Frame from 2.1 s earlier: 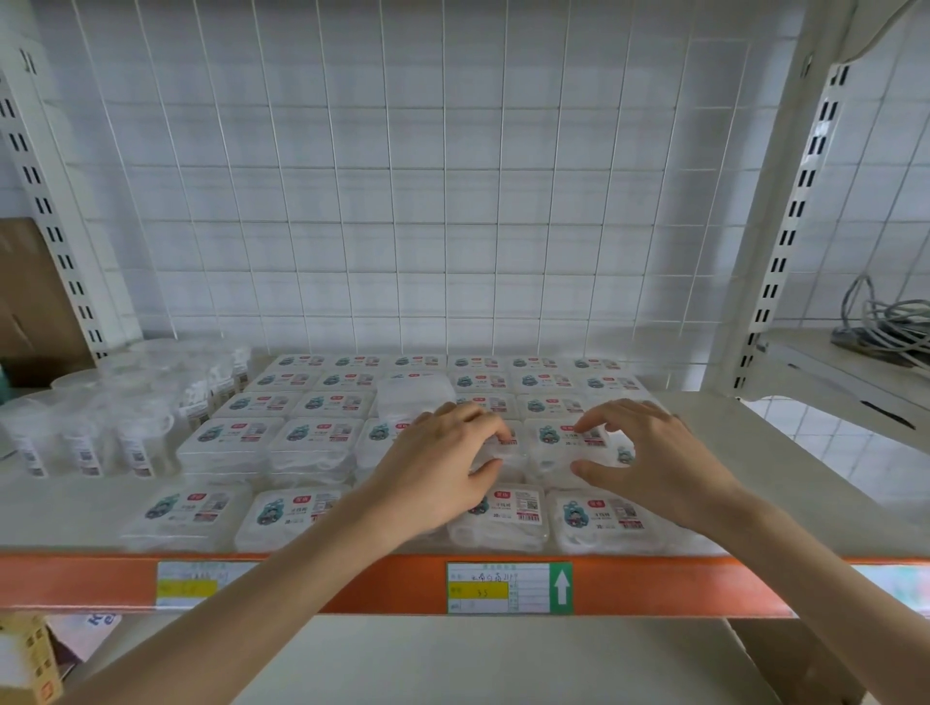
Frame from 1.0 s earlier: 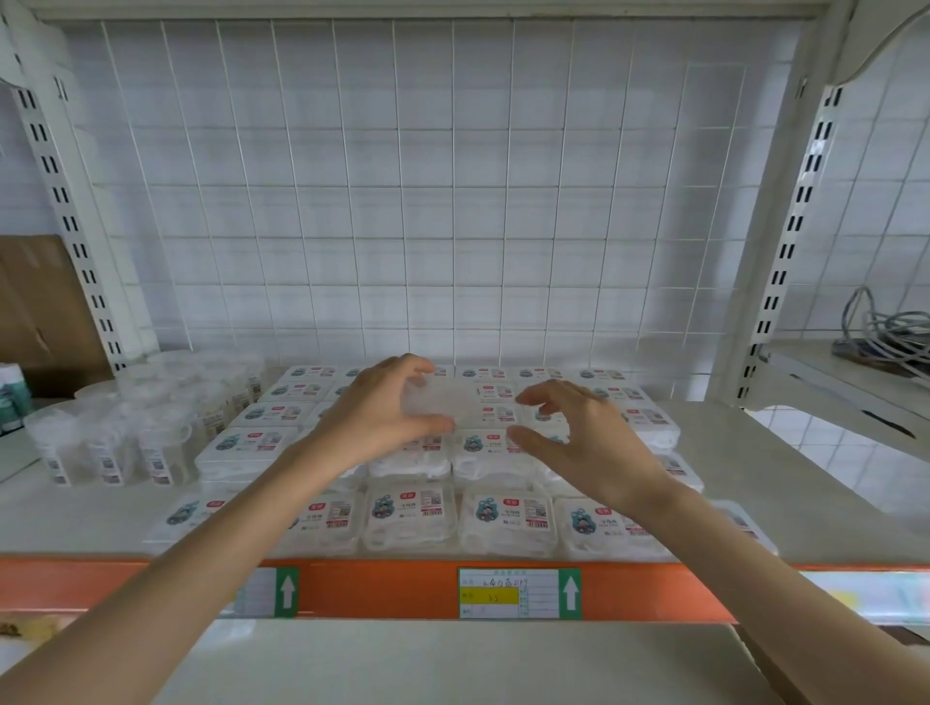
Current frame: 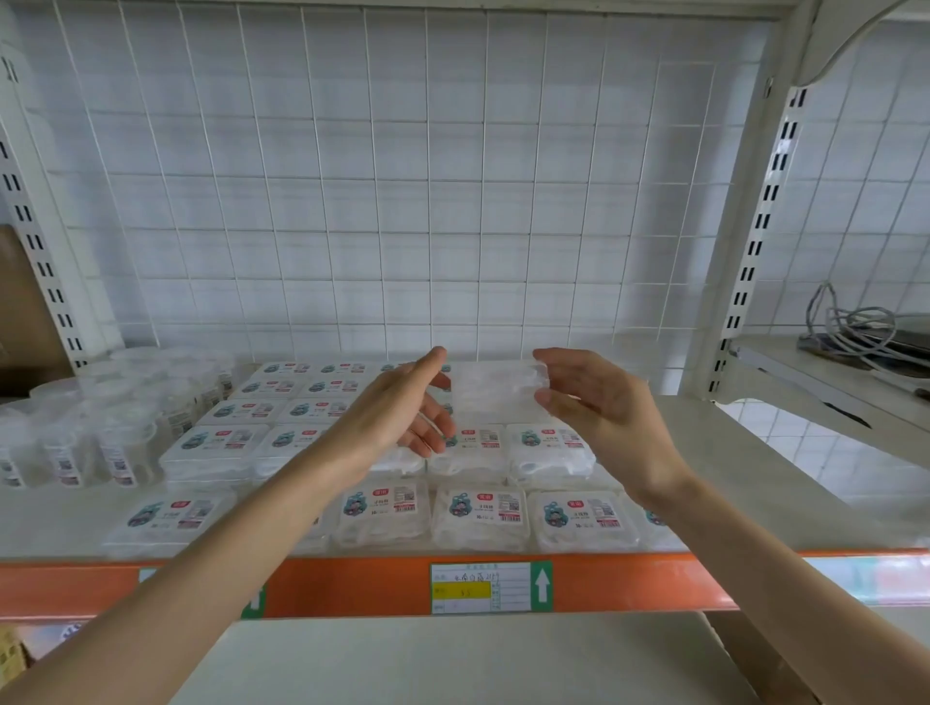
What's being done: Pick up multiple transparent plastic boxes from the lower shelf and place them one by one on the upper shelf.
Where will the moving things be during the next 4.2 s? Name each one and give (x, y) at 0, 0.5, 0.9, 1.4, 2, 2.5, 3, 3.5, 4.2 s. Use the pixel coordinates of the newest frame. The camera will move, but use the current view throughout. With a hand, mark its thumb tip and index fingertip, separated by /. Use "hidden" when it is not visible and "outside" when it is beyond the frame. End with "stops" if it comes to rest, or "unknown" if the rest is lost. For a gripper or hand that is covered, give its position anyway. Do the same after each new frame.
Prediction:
clear plastic box with label: (498, 392) (485, 384) (498, 404) (528, 396) (597, 420) (648, 448) (635, 449) (639, 463) (639, 463)
left hand: (447, 350)/(455, 389) (452, 380)/(455, 365) (463, 398)/(471, 363) (510, 407)/(500, 377) (544, 386)/(557, 389) (564, 444)/(570, 426) (579, 461)/(570, 424) (575, 492)/(549, 422) outside/(246, 580)
right hand: (539, 395)/(534, 358) (522, 414)/(523, 379) (513, 391)/(511, 366) (539, 396)/(546, 374) (581, 457)/(589, 400) (628, 473)/(636, 429) (616, 471)/(618, 427) (604, 473)/(600, 423) (359, 680)/(373, 574)

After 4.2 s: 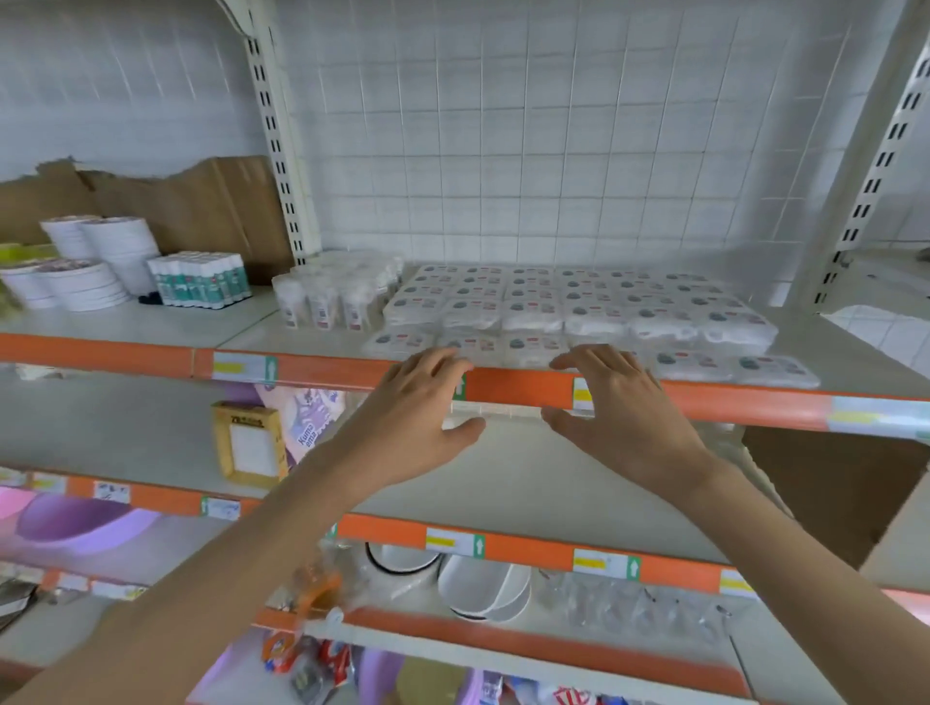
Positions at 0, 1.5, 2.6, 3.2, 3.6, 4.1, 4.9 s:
clear plastic box with label: hidden (375, 448) (378, 465) (370, 484) (362, 500) (350, 472) (429, 299)
clear plastic box with label: hidden (424, 428) (414, 462) (418, 486) (418, 503) (446, 472) (535, 278)
left hand: (484, 413)/(475, 354) (383, 478)/(367, 440) (375, 480)/(366, 466) (367, 505)/(360, 485) (367, 516)/(358, 489) (359, 494)/(357, 456) (435, 319)/(426, 289)
right hand: (544, 407)/(548, 359) (405, 472)/(421, 431) (411, 475)/(423, 462) (412, 493)/(425, 469) (404, 516)/(425, 490) (425, 481)/(451, 448) (511, 282)/(535, 263)

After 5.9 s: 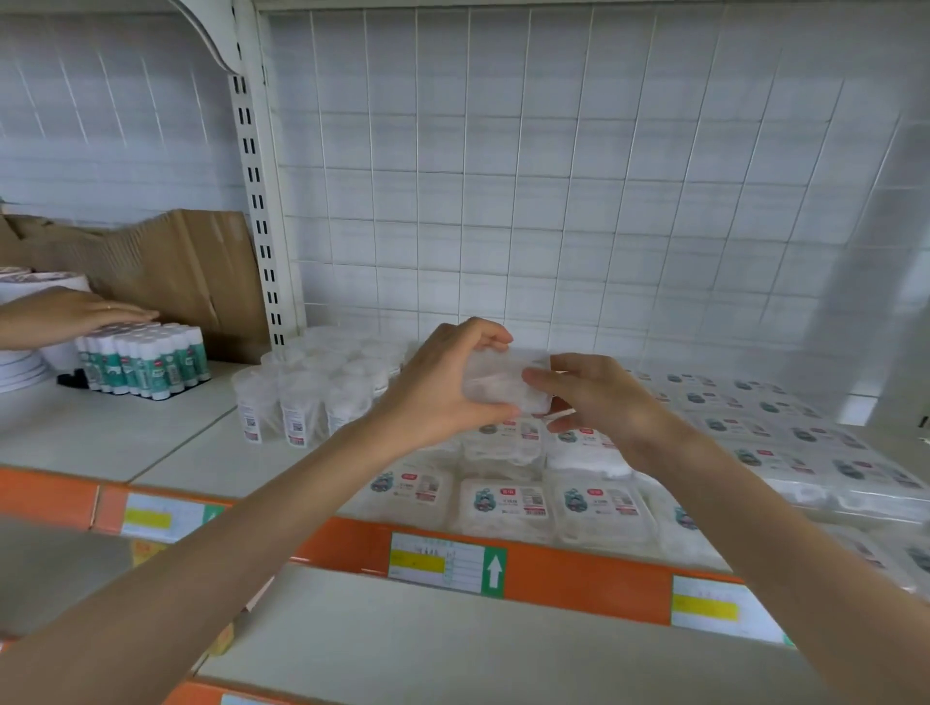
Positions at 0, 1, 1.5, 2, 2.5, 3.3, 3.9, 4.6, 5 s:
clear plastic box with label: (507, 381) (480, 378) (491, 376) (474, 385) (418, 432) (401, 472) stops
clear plastic box with label: hidden hidden hidden hidden (577, 405) (577, 405) (552, 405) (559, 396) (497, 377)
left hand: (519, 413)/(508, 343) (448, 375)/(456, 363) (453, 367)/(454, 359) (436, 369)/(457, 367) (375, 390)/(397, 398) (340, 497)/(345, 492) (375, 407)/(381, 399) (500, 356)/(505, 362) (477, 357)/(485, 355)
right hand: (524, 371)/(516, 379) (520, 387)/(512, 347) (501, 381)/(508, 355) (472, 421)/(490, 341) (433, 470)/(441, 429) (404, 505)/(423, 460) (523, 408)/(530, 385) (535, 425)/(556, 367) (510, 368)/(532, 326)

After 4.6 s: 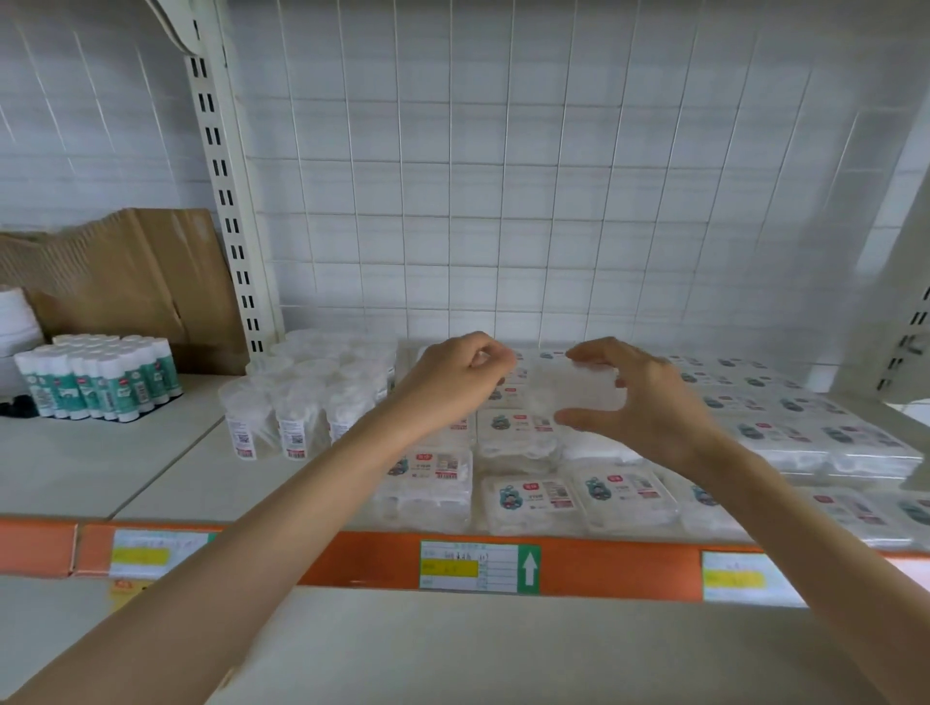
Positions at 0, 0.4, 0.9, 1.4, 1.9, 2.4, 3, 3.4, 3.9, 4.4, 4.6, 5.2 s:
clear plastic box with label: (577, 387) (519, 372) (504, 367) (499, 372) (516, 383) (524, 384) (538, 463) (531, 483) (523, 481) stops
left hand: (516, 351)/(516, 356) (492, 353)/(497, 350) (446, 313)/(472, 361) (463, 368)/(469, 349) (482, 356)/(477, 339) (484, 372)/(502, 361) (456, 468)/(459, 453) (445, 506)/(446, 472) (446, 510)/(447, 476) (498, 460)/(476, 403) (530, 476)/(496, 409) (438, 697)/(418, 554)
right hand: (554, 418)/(568, 358) (534, 362)/(547, 318) (545, 371)/(533, 354) (549, 389)/(538, 350) (528, 374)/(520, 358) (519, 411)/(544, 332) (540, 505)/(543, 434) (533, 532)/(540, 460) (522, 529)/(535, 462) (538, 450)/(549, 409) (542, 464)/(554, 410) (519, 654)/(555, 539)

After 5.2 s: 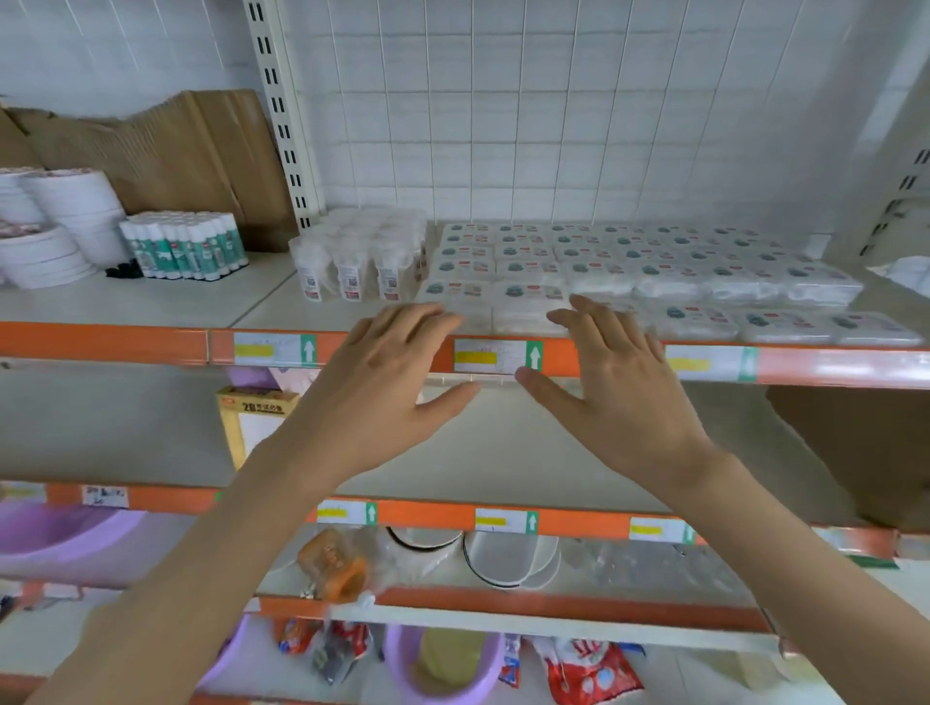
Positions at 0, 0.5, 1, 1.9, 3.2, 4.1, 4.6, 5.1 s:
clear plastic box with label: hidden (382, 401) (382, 401) (388, 402) (395, 462) (482, 469) (610, 248) (622, 221)
clear plastic box with label: hidden (388, 415) (388, 415) (407, 402) (439, 455) (621, 455) (713, 254) (686, 244)
left hand: (471, 383)/(455, 323) (386, 520)/(381, 461) (376, 451)/(370, 414) (386, 416)/(379, 390) (402, 481)/(395, 450) (497, 501)/(498, 423) (616, 283)/(594, 224) (625, 252)/(604, 205)
right hand: (522, 368)/(551, 319) (428, 496)/(452, 439) (411, 460)/(421, 420) (424, 414)/(418, 384) (437, 463)/(441, 439) (588, 465)/(609, 420) (674, 269)/(694, 235) (662, 258)/(673, 228)

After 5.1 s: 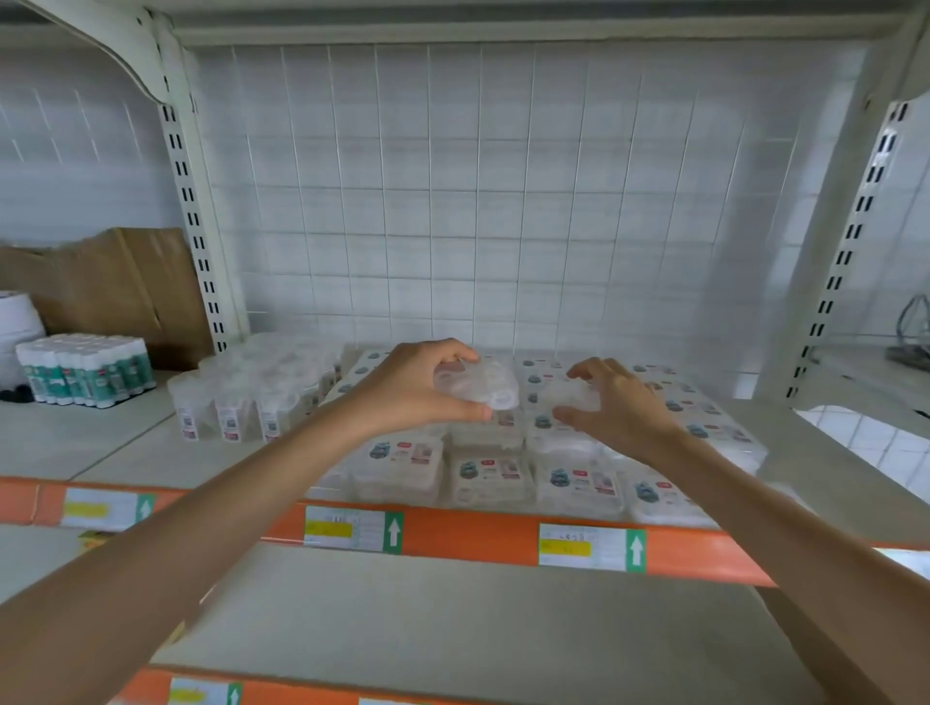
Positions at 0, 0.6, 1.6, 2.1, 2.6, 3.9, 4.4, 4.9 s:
clear plastic box with label: (478, 385) (478, 389) (459, 388) (466, 387) (475, 372) (488, 463) stops
clear plastic box with label: (568, 398) hidden hidden hidden hidden (547, 426) (566, 402) (528, 387)
left hand: (492, 413)/(481, 357) (488, 421)/(481, 345) (440, 369)/(448, 383) (442, 380)/(451, 351) (453, 375)/(459, 365) (433, 477)/(433, 452) (476, 397)/(477, 394) (499, 392)/(494, 365)
right hand: (552, 408)/(569, 374) (499, 368)/(496, 397) (488, 407)/(487, 375) (510, 364)/(497, 360) (490, 371)/(501, 351) (511, 427)/(521, 413) (551, 419)/(579, 374) (541, 387)/(559, 352)

